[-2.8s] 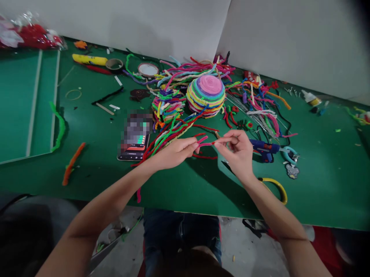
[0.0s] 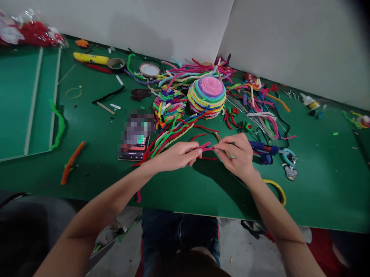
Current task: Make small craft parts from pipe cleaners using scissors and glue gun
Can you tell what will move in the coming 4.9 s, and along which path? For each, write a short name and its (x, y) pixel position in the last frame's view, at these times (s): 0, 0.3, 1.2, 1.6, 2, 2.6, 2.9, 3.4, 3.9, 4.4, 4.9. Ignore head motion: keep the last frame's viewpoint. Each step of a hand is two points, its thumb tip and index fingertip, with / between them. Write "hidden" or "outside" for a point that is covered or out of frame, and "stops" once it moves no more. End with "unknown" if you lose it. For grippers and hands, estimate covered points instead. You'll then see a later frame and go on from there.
pink pipe cleaners: (205, 147) (199, 148) (194, 153) (193, 151) (199, 145) (193, 144) (193, 142) (198, 148) (202, 153) stops
left hand: (203, 150)/(199, 159) (204, 149)/(202, 153) (204, 152)/(203, 154) (204, 151)/(203, 154) (202, 150)/(198, 145) (190, 132)/(193, 143) (188, 136)/(191, 146) (199, 145)/(201, 144) (204, 150)/(202, 153) stops
right hand: (216, 149)/(213, 148) (213, 151)/(211, 150) (209, 153)/(209, 154) (209, 153)/(206, 155) (213, 144)/(211, 145) (202, 155)/(202, 151) (205, 152)/(204, 152) (216, 147)/(216, 146) (212, 150)/(212, 149) (212, 151)/(220, 148) (211, 151)/(219, 148)

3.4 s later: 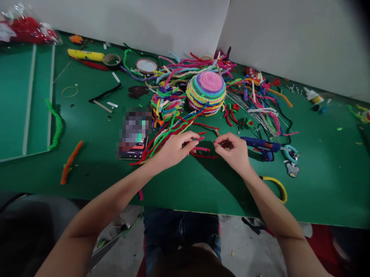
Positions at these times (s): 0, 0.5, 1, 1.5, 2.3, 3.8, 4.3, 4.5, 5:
pink pipe cleaners: (198, 145) (202, 150) (202, 151) (201, 152) (198, 154) (199, 136) (198, 138) (196, 138) (192, 142)
left hand: (199, 143)/(201, 142) (203, 148)/(202, 151) (202, 149)/(201, 151) (202, 150)/(201, 153) (201, 151)/(200, 153) (198, 133)/(198, 130) (203, 146)/(202, 145) (201, 141)/(201, 146) (194, 133)/(199, 137)
right hand: (216, 145)/(216, 144) (211, 148)/(212, 147) (212, 149)/(220, 146) (211, 149)/(219, 145) (208, 151)/(218, 146) (198, 157)/(200, 159) (195, 163)/(202, 164) (195, 164)/(203, 167) (194, 166)/(200, 170)

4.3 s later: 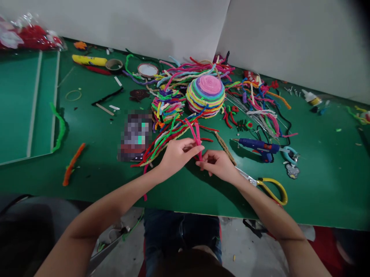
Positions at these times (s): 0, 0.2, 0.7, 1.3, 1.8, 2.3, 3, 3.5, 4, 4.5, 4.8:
pink pipe cleaners: (198, 140) (196, 140) (192, 144) (189, 150) (191, 148) (191, 145) (195, 134) (199, 129) (199, 127) (161, 107) (168, 103)
left hand: (203, 147)/(202, 147) (201, 143)/(201, 147) (194, 135)/(199, 139) (187, 129)/(191, 135) (181, 126)/(184, 132) (178, 119)/(183, 124) (204, 145)/(204, 146) (199, 145)/(200, 148) (181, 122)/(178, 121) (158, 118)/(156, 118) (165, 120)/(163, 120)
right hand: (195, 165)/(202, 165) (195, 165)/(203, 168) (194, 167)/(200, 171) (189, 175)/(200, 177) (200, 167)/(208, 170) (200, 160)/(207, 167) (201, 167)/(200, 166) (200, 174)/(200, 173) (200, 181)/(200, 181) (212, 179)/(210, 179) (231, 158)/(233, 157)

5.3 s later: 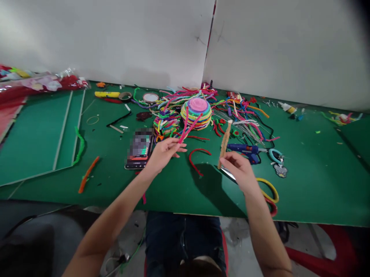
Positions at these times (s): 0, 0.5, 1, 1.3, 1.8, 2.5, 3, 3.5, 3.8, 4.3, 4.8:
pink pipe cleaners: (187, 129) (195, 151) (197, 150) (199, 151) (198, 152) (202, 157) (204, 155) (177, 155) (200, 161) (213, 163) (204, 165)
tan pipe cleaners with white tips: (225, 143) (204, 151) (202, 150) (203, 151) (204, 158) (210, 157) (209, 159) (183, 154) (202, 160) (213, 160) (199, 162)
left hand: (184, 145)/(183, 144) (190, 166)/(191, 162) (190, 168)/(192, 165) (192, 169)/(192, 165) (190, 169)/(191, 168) (192, 175)/(194, 172) (193, 175)/(193, 173) (191, 173)/(188, 177) (194, 181)/(192, 185) (195, 180)/(197, 184) (188, 184)/(192, 184)
right hand: (220, 161)/(220, 162) (195, 166)/(195, 164) (195, 165)/(195, 165) (194, 166)/(195, 165) (201, 164)/(199, 165) (200, 162)/(201, 162) (204, 162)/(204, 156) (190, 172)/(188, 169) (192, 176)/(185, 181) (201, 170)/(192, 175) (187, 171)/(179, 177)

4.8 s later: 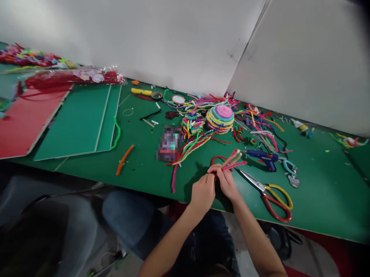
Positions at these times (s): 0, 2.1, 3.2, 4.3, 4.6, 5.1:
pink pipe cleaners: (231, 164) (253, 170) (272, 175) (252, 166) (272, 165) (276, 158)
tan pipe cleaners with white tips: (231, 160) (242, 158) (259, 161) (244, 155) (263, 154) (267, 146)
short red pipe cleaners: hidden hidden hidden (195, 130) (224, 148) (239, 160)
left hand: (214, 180)/(217, 181) (206, 142)/(202, 141) (223, 139)/(217, 140) (203, 139)/(202, 140) (225, 151)/(222, 150) (234, 168)/(232, 168)
right hand: (217, 168)/(207, 172) (237, 166)/(226, 165) (250, 165)/(243, 162) (237, 162)/(232, 163) (249, 157)/(243, 155) (253, 150)/(247, 149)

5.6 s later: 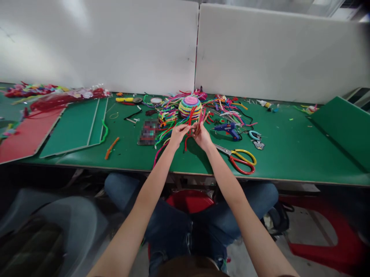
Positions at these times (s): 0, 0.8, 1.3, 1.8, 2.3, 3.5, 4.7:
pink pipe cleaners: (202, 119) (201, 120) (202, 125) (198, 136) stops
tan pipe cleaners with white tips: (202, 118) (201, 119) (201, 124) hidden hidden (202, 128) (202, 128)
short red pipe cleaners: (191, 119) (198, 121) (174, 113) (193, 121) (198, 126) (202, 126) (204, 129)
left hand: (191, 126)/(192, 128) (194, 129)/(194, 128) (174, 121)/(178, 121) (189, 127)/(188, 126) (193, 130)/(194, 129) (194, 132)/(196, 130) (198, 136)/(195, 134)
right hand: (202, 119)/(195, 124) (197, 124)/(190, 124) (204, 132)/(205, 130) (199, 123)/(198, 123) (204, 120)/(203, 125) (212, 119)/(207, 120) (218, 122)/(215, 123)

